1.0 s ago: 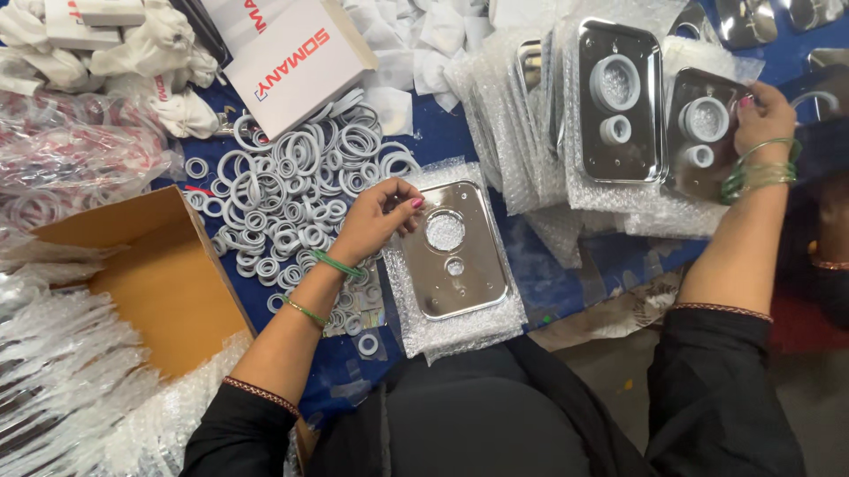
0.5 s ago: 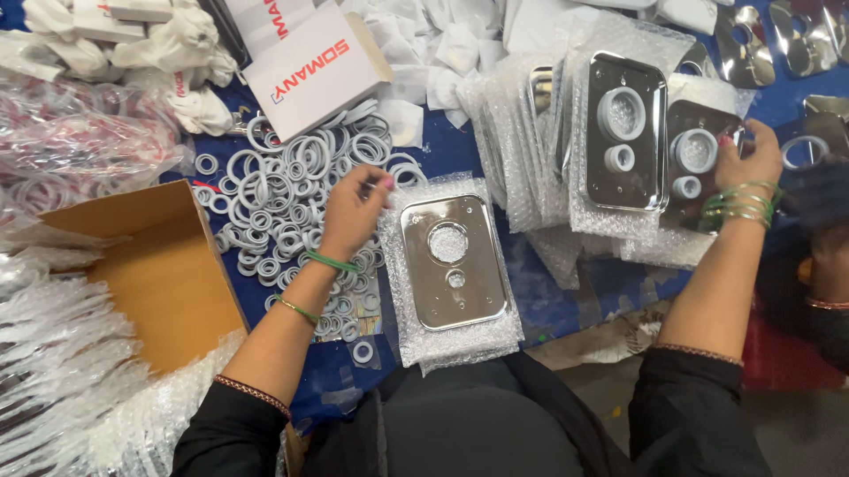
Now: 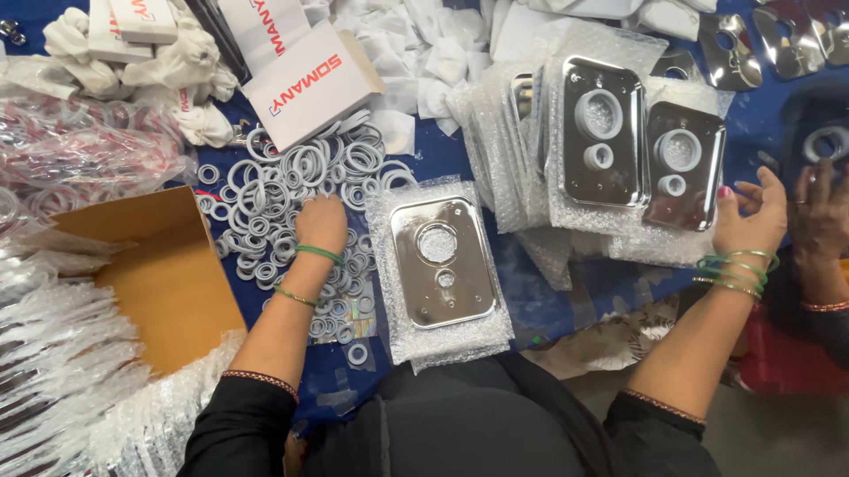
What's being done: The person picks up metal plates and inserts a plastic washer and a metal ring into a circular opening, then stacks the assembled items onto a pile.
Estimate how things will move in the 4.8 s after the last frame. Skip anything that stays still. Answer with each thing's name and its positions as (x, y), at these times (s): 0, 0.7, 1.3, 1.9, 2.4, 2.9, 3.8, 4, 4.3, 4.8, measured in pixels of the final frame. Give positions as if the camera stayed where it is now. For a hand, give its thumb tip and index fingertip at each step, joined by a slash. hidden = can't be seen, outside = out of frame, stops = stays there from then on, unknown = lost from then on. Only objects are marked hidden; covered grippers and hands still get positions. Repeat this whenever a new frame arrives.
small grey plastic washer: hidden hidden (420, 288) (432, 286) (430, 288) (430, 292) (447, 275) stops
large grey ring: hidden hidden hidden hidden hidden hidden hidden hidden (310, 162) (423, 250)
left hand: (333, 212)/(332, 208) (431, 283)/(430, 270) (430, 282)/(422, 279) (434, 292)/(425, 296) (429, 297)/(422, 303) (438, 309)/(423, 304) (339, 204)/(339, 198) (342, 201)/(334, 181) (331, 176)/(325, 168) (412, 242)/(406, 242)
right hand: (725, 196)/(762, 173) (441, 280)/(436, 264) (442, 284)/(443, 279) (447, 290)/(451, 287) (442, 293)/(449, 288) (445, 302)/(451, 291) (460, 291)/(460, 270) (458, 294)/(458, 271) (463, 291)/(464, 269) (442, 249)/(445, 236)

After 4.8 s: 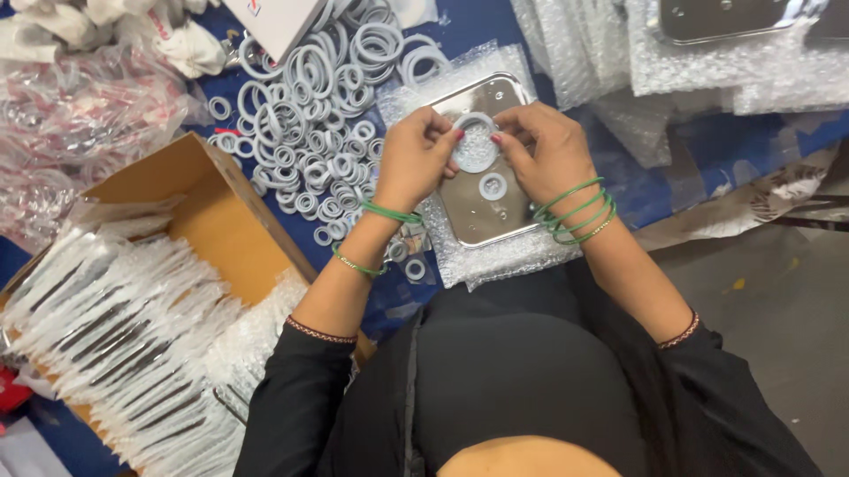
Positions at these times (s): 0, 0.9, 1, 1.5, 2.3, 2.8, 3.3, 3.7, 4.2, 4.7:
steel plate with bubble wrap: (484, 162) (484, 162) (484, 162) (484, 162) (484, 162) (484, 162) (484, 162) (500, 160) (492, 175) (506, 176)
small grey plastic washer: (492, 187) (492, 187) (492, 187) (492, 187) (492, 187) (492, 187) (492, 187) (492, 187) (499, 203) (527, 203)
large grey ring: (474, 142) (476, 147) (475, 148) (470, 154) (479, 149) (480, 145) (489, 139) (489, 139) (481, 156) (496, 163)
left hand: (460, 132)/(453, 133) (459, 138)/(453, 142) (456, 138)/(449, 142) (451, 148)/(445, 145) (472, 177)/(457, 132) (458, 157)/(454, 132) (450, 118)/(450, 115) (433, 89)/(416, 74) (439, 82)/(444, 79) (432, 90)/(439, 79)
right hand: (496, 138)/(499, 120) (489, 129)/(492, 124) (486, 128)/(491, 123) (482, 135)/(485, 133) (502, 161)/(487, 124) (495, 169)/(490, 124) (526, 135)/(517, 118) (550, 161)/(553, 126) (552, 163)/(546, 133) (562, 169)/(568, 131)

